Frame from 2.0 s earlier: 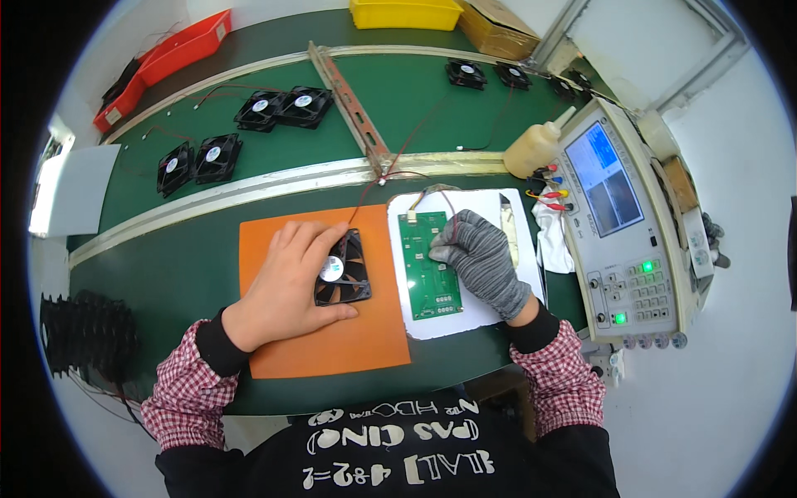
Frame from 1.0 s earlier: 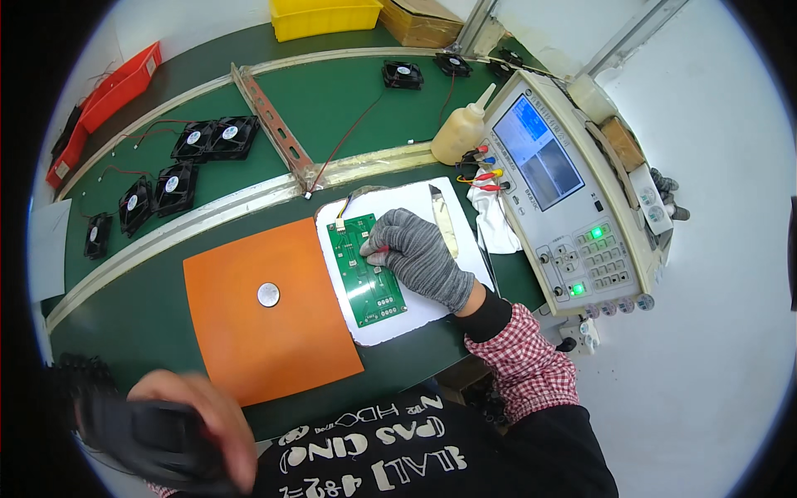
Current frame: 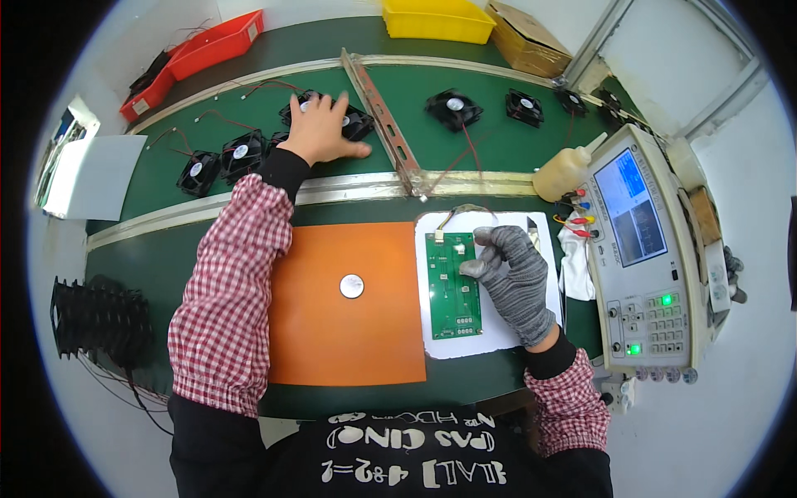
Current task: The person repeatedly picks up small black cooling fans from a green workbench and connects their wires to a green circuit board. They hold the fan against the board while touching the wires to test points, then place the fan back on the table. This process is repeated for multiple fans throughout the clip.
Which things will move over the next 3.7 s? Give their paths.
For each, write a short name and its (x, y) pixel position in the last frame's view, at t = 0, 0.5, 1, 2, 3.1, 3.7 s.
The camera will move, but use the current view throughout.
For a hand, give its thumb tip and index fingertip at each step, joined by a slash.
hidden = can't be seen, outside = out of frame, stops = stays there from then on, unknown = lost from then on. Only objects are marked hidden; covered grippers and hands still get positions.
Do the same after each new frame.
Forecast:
small black cooling fan: (347, 122) (422, 251) (299, 222) (323, 451) (541, 103) (541, 103)
small black cooling fan: (244, 154) (244, 154) (244, 154) (244, 154) (346, 143) (272, 188)
left hand: (366, 141)/(349, 91) (403, 281)/(405, 265) (303, 254)/(296, 214) (337, 400)/(324, 358) (344, 167)/(343, 154) (262, 250)/(261, 241)
right hand: (467, 267)/(478, 243) (467, 279)/(478, 240) (481, 263)/(478, 254) (466, 274)/(466, 266) (472, 258)/(481, 237) (488, 265)/(480, 254)

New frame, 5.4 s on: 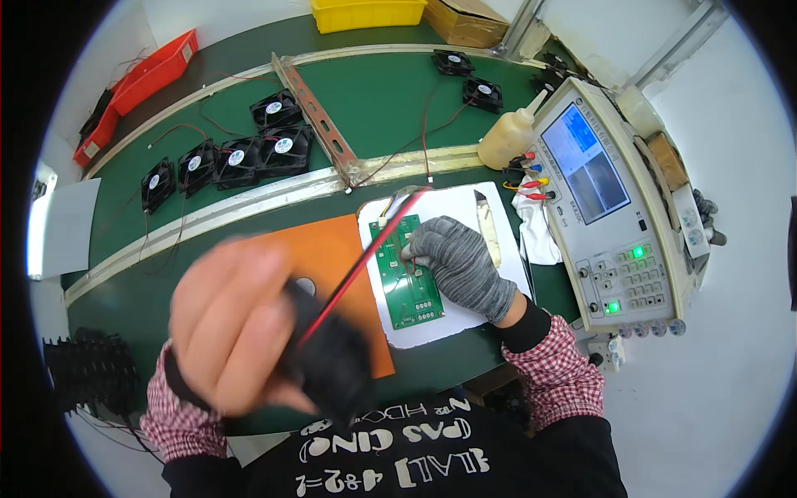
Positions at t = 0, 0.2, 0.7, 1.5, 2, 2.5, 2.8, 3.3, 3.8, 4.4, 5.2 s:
small black cooling fan: (321, 355) (493, 64) stops
small black cooling fan: (284, 149) (284, 149) (383, 372) (288, 302) (304, 312) (164, 403) (177, 438) (450, 60) stops
small black cooling fan: (238, 161) (238, 161) (238, 161) (238, 161) (238, 161) (238, 161) (238, 161) (286, 143) (335, 255) (339, 358) (325, 298)
left hand: (306, 318)/(276, 271) (310, 175)/(306, 102) (354, 390)/(391, 393) (277, 294)/(316, 280) (338, 347)/(320, 255) (109, 318)/(245, 377) (165, 416)/(190, 362) (317, 157)/(304, 128) (313, 284)/(297, 278) (310, 341)/(357, 300) (349, 342)/(329, 254)
right hand: (418, 258)/(414, 251) (420, 240)/(421, 229) (404, 293)/(383, 271) (422, 247)/(421, 235) (416, 257)/(419, 246) (414, 262)/(417, 249) (414, 260)/(417, 248) (410, 246)/(416, 232) (419, 263)/(406, 237) (408, 282)/(376, 256) (420, 254)/(412, 244)

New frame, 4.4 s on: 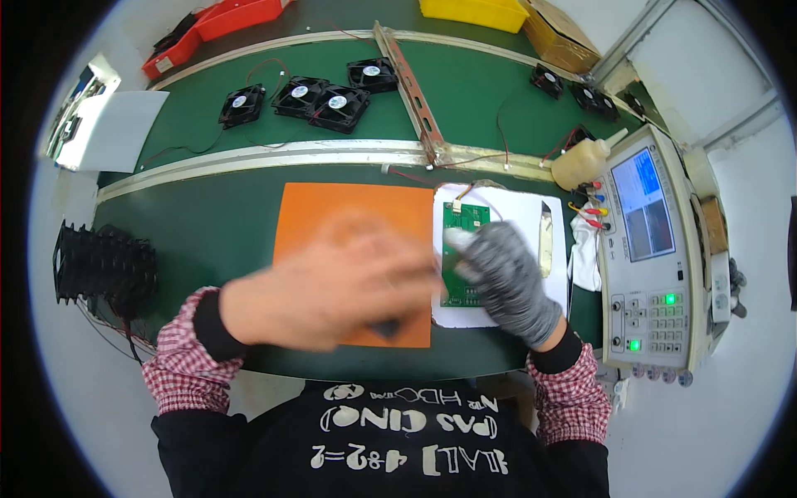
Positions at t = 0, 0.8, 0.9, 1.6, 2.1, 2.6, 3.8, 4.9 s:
small black cooling fan: (389, 317) (382, 259) (381, 260) (313, 369) (299, 315) (561, 78) stops
small black cooling fan: (339, 107) (339, 107) (339, 107) (339, 107) (339, 107) (378, 111) (372, 255) (563, 77)
left hand: (361, 295)/(427, 266) (392, 309)/(400, 220) (390, 308)/(400, 220) (279, 420)/(306, 371) (286, 300)/(254, 237) (388, 136)/(400, 80) (366, 292)/(380, 230) (418, 128)/(413, 94)
right hand: (468, 266)/(452, 232) (479, 245)/(475, 234) (482, 247)/(474, 237) (476, 250)/(474, 234) (472, 253)/(472, 241) (479, 244)/(487, 218) (473, 250)/(470, 240) (483, 240)/(488, 227)

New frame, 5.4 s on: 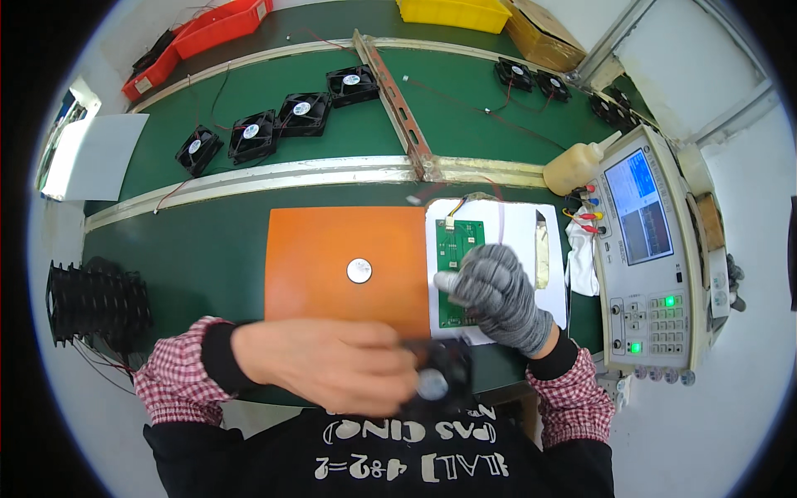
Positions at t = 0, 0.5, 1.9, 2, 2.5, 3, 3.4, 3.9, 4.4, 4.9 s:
small black cooling fan: (433, 378) (366, 287) (388, 382) (487, 303) (556, 98) stops
small black cooling fan: (303, 113) (303, 113) (303, 113) (303, 113) (382, 124) (248, 158) (367, 266) (327, 437) (230, 383) (513, 80)
small black cooling fan: (253, 136) (253, 136) (253, 136) (253, 136) (253, 136) (253, 136) (253, 136) (253, 136) (253, 136) (333, 133)
left hand: (371, 369)/(375, 371) (323, 280)/(326, 276) (389, 395)/(357, 306) (448, 295)/(461, 191) (385, 163)/(386, 94) (234, 127)/(233, 127) (380, 309)/(377, 227) (340, 414)/(321, 392) (215, 306)/(308, 318) (367, 156)/(357, 89)
right hand: (463, 290)/(450, 272) (474, 261)/(473, 251) (467, 266)/(471, 256) (470, 265)/(473, 257) (478, 267)/(484, 230) (463, 339)/(459, 330) (483, 267)/(472, 253) (476, 264)/(473, 251) (477, 266)/(475, 255) (492, 248)/(498, 236)

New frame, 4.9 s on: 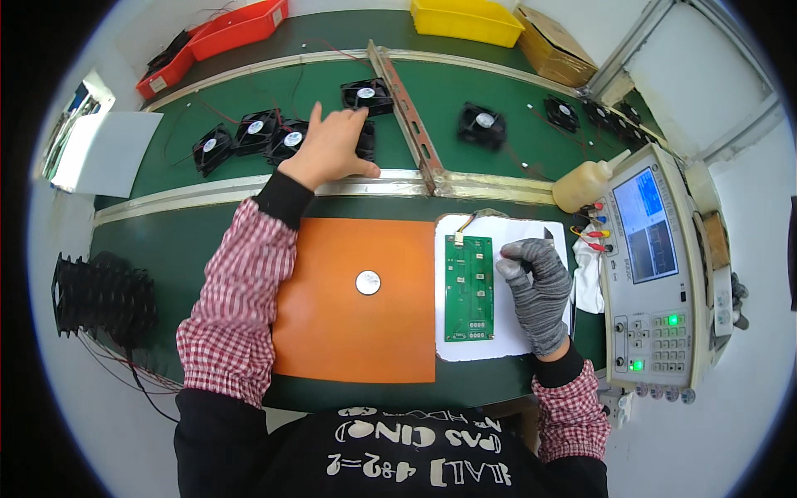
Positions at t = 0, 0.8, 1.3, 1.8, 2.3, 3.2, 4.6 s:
small black cooling fan: (351, 143) (328, 221) (376, 269) (306, 444) (454, 283) (569, 112) (569, 112)
small black cooling fan: (290, 142) (290, 142) (290, 142) (290, 142) (290, 142) (260, 143) (376, 298)
left hand: (384, 168)/(376, 101) (309, 243)/(348, 232) (385, 306)/(390, 229) (204, 421)/(314, 429) (425, 238)/(464, 182) (264, 207)/(264, 198) (386, 334)/(394, 268)
right hand: (503, 264)/(509, 253) (492, 273)/(490, 261) (482, 281)/(485, 271) (480, 283)/(484, 271) (481, 278)/(487, 271) (507, 263)/(505, 250) (478, 285)/(480, 269)

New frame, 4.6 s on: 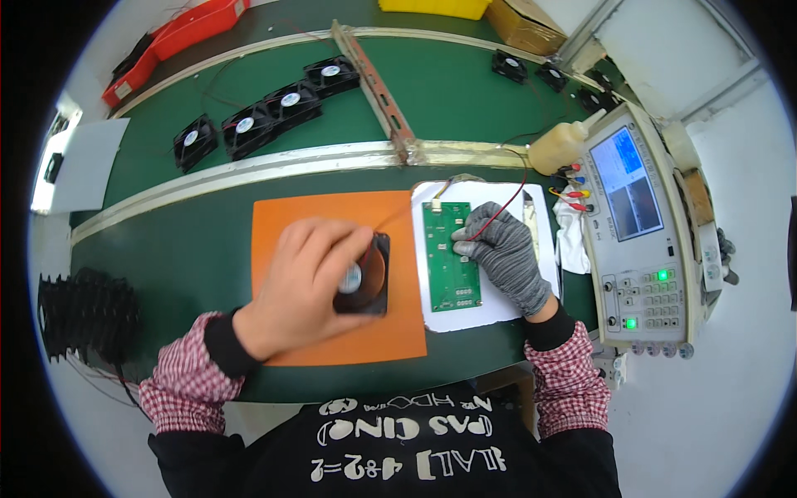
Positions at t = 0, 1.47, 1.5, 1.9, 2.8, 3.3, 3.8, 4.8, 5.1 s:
small black cooling fan: (352, 275) (475, 49) stops
small black cooling fan: (293, 105) (455, 289) (456, 335) (280, 190) (276, 424) (492, 172) (521, 59) stops
small black cooling fan: (248, 129) (248, 129) (248, 129) (248, 129) (248, 129) (248, 129) (412, 213) (363, 274) (208, 362)
left hand: (368, 314)/(368, 241) (417, 302)/(464, 271) (422, 338)/(468, 322) (264, 211)/(297, 177) (266, 403)/(330, 377) (431, 216)/(446, 137) (372, 248)/(368, 245) (373, 309)/(369, 232) (302, 407)/(335, 350)
right hand: (456, 253)/(457, 237) (466, 255)/(469, 216) (458, 272)/(451, 234) (475, 237)/(473, 225) (455, 249)/(454, 237) (464, 245)/(467, 235) (461, 255)/(472, 226) (457, 248)/(458, 239) (457, 252)/(457, 237)

